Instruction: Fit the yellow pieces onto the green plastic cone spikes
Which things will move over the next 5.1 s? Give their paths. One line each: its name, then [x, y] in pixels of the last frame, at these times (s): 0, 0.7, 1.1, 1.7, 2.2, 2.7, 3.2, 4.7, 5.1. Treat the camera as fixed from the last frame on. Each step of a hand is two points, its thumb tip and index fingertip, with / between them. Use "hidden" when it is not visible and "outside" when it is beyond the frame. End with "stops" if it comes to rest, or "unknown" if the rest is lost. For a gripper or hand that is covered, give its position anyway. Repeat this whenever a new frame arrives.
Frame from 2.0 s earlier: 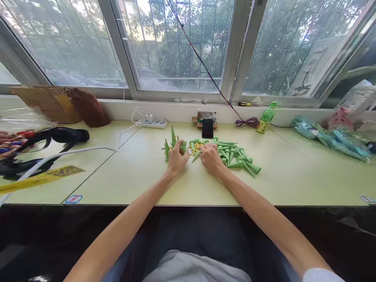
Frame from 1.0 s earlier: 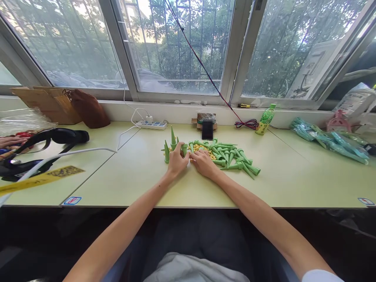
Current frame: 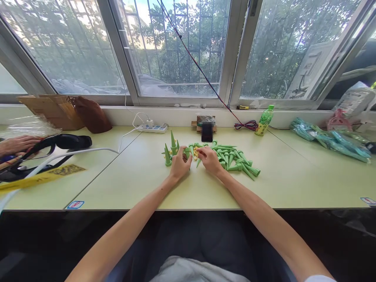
green plastic cone spike: [187, 153] [190, 154] [190, 155] [191, 155] [192, 155] [192, 155] [192, 155] [192, 158] [192, 159]
left hand: [192, 156]/[189, 149] [194, 158]/[193, 150] [195, 158]/[193, 151] [195, 159]/[192, 152] [196, 160]/[193, 152] [196, 159]/[194, 153] [195, 159]/[195, 152] [199, 162]/[197, 155] [199, 162]/[197, 156]
right hand: [199, 153]/[195, 152] [200, 153]/[197, 153] [198, 154]/[197, 155] [196, 155]/[196, 155] [196, 155]/[196, 155] [195, 154]/[196, 155] [195, 155]/[198, 158] [194, 155]/[199, 161] [194, 156]/[199, 162]

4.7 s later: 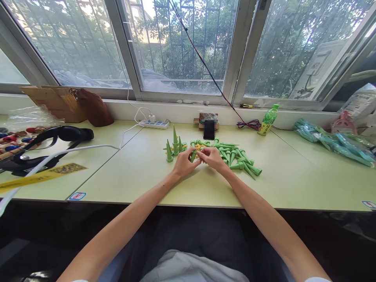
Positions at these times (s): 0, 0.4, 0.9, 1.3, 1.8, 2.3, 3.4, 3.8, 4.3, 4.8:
left hand: [200, 159]/[198, 152] [201, 160]/[199, 153] [201, 159]/[198, 152] [200, 159]/[198, 151] [200, 159]/[198, 150] [201, 157]/[198, 149] [187, 144]/[191, 149] [191, 149]/[193, 149] [197, 154]/[194, 143] [200, 155]/[199, 153]

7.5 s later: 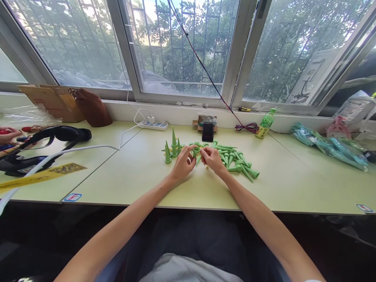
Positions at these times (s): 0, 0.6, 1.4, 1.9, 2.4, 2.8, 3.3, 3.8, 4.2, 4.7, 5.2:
green plastic cone spike: [197, 153] [195, 155] [196, 151] [196, 154] [196, 155] [199, 160] [199, 159] [199, 156] [194, 155] stops
left hand: [197, 159]/[198, 148] [195, 148]/[196, 159] [200, 157]/[199, 149] [197, 148]/[195, 157] [199, 155]/[194, 154] [201, 160]/[196, 158] [201, 161]/[198, 155] [191, 146]/[195, 156] [193, 147]/[198, 161] [196, 149]/[197, 154] [199, 155]/[195, 149]

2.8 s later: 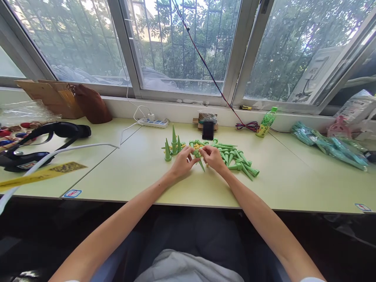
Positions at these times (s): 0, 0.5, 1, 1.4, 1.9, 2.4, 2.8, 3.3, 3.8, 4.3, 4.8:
green plastic cone spike: [199, 158] [199, 157] [199, 155] [194, 153] [196, 154] [195, 153] [195, 151] [196, 152] [197, 154] [199, 154] [199, 156]
left hand: [201, 158]/[196, 156] [201, 159]/[198, 153] [191, 144]/[195, 154] [193, 145]/[198, 159] [196, 147]/[197, 152] [199, 153]/[195, 147] [200, 156]/[195, 144] [200, 157]/[195, 147] [195, 150]/[196, 157] [202, 155]/[196, 156] [204, 162]/[199, 162]

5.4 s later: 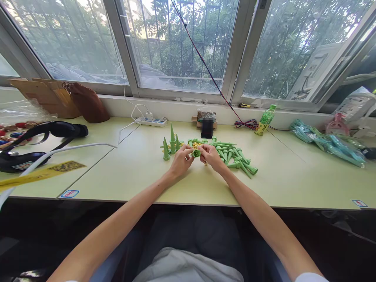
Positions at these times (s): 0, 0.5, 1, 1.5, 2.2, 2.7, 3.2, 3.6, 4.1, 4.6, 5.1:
left hand: [195, 156]/[198, 155] [192, 155]/[187, 146] [195, 150]/[188, 142] [197, 153]/[196, 145] [199, 153]/[200, 158] [202, 159]/[199, 154] [200, 160]/[196, 157] [195, 156]/[197, 153] [194, 153]/[193, 147] [198, 153]/[193, 144] [199, 154]/[195, 150]

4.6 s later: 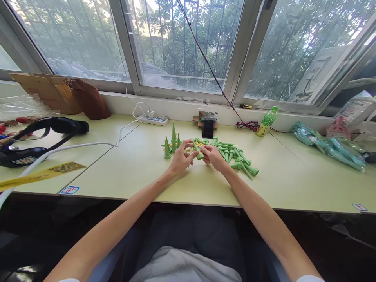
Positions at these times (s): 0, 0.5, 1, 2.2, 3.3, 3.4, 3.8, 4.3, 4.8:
left hand: [199, 153]/[194, 144] [200, 154]/[196, 149] [202, 157]/[203, 154] [203, 156]/[199, 163] [200, 157]/[201, 156] [200, 156]/[201, 156] [198, 152]/[196, 149] [202, 152]/[199, 160] [202, 157]/[198, 162]

